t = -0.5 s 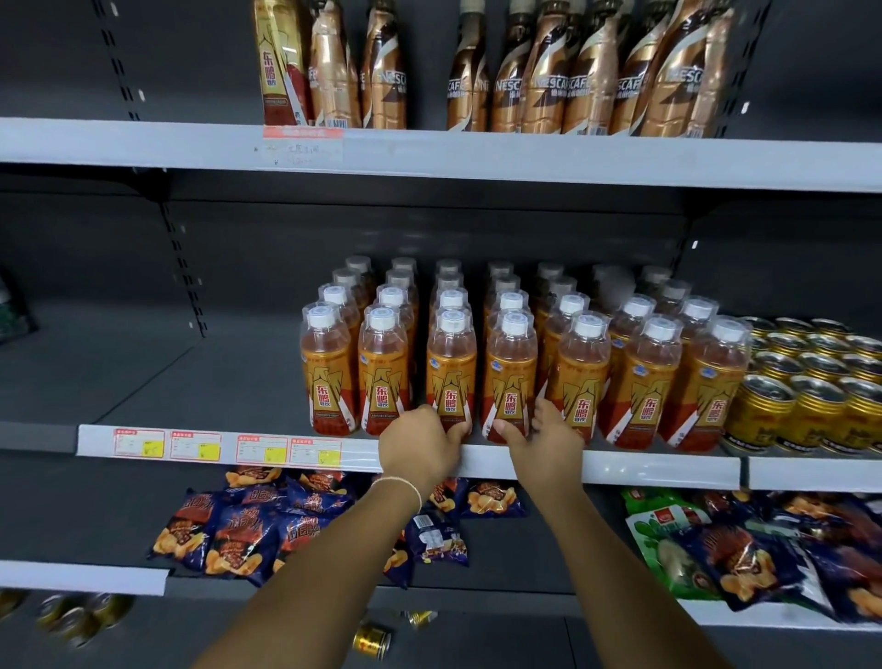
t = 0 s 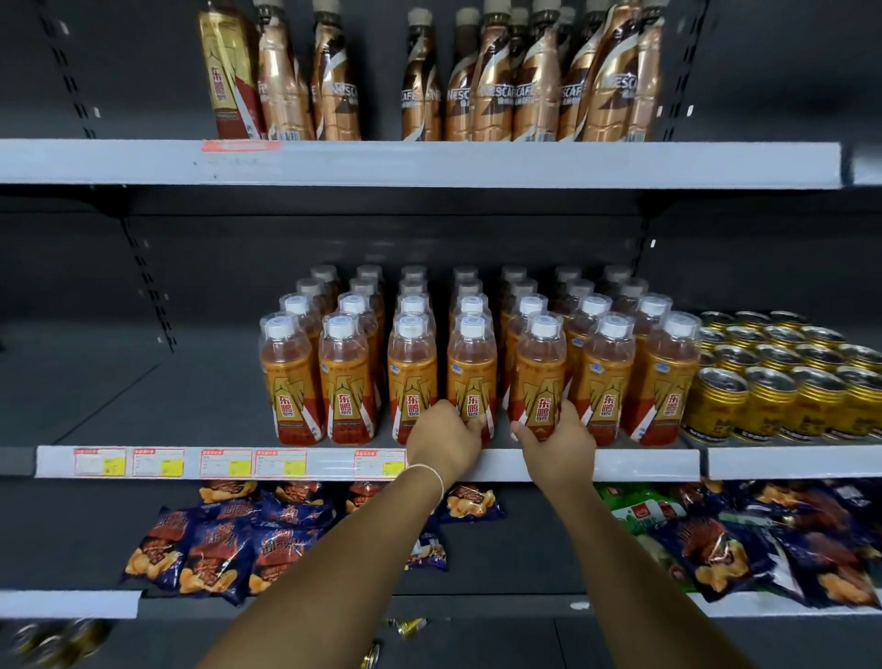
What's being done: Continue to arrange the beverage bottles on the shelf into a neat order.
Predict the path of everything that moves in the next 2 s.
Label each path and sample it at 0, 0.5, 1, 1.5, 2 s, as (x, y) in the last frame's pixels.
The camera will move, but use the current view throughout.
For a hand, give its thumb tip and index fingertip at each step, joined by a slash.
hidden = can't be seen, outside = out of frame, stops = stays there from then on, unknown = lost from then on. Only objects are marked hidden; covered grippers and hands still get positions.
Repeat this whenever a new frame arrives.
left hand: (480, 411)/(456, 425) (492, 415)/(456, 421) (494, 416)/(458, 420) (438, 417)/(429, 396) (412, 478)/(423, 404)
right hand: (516, 423)/(555, 404) (517, 421)/(555, 400) (516, 423)/(560, 401) (486, 437)/(493, 400) (452, 459)/(481, 401)

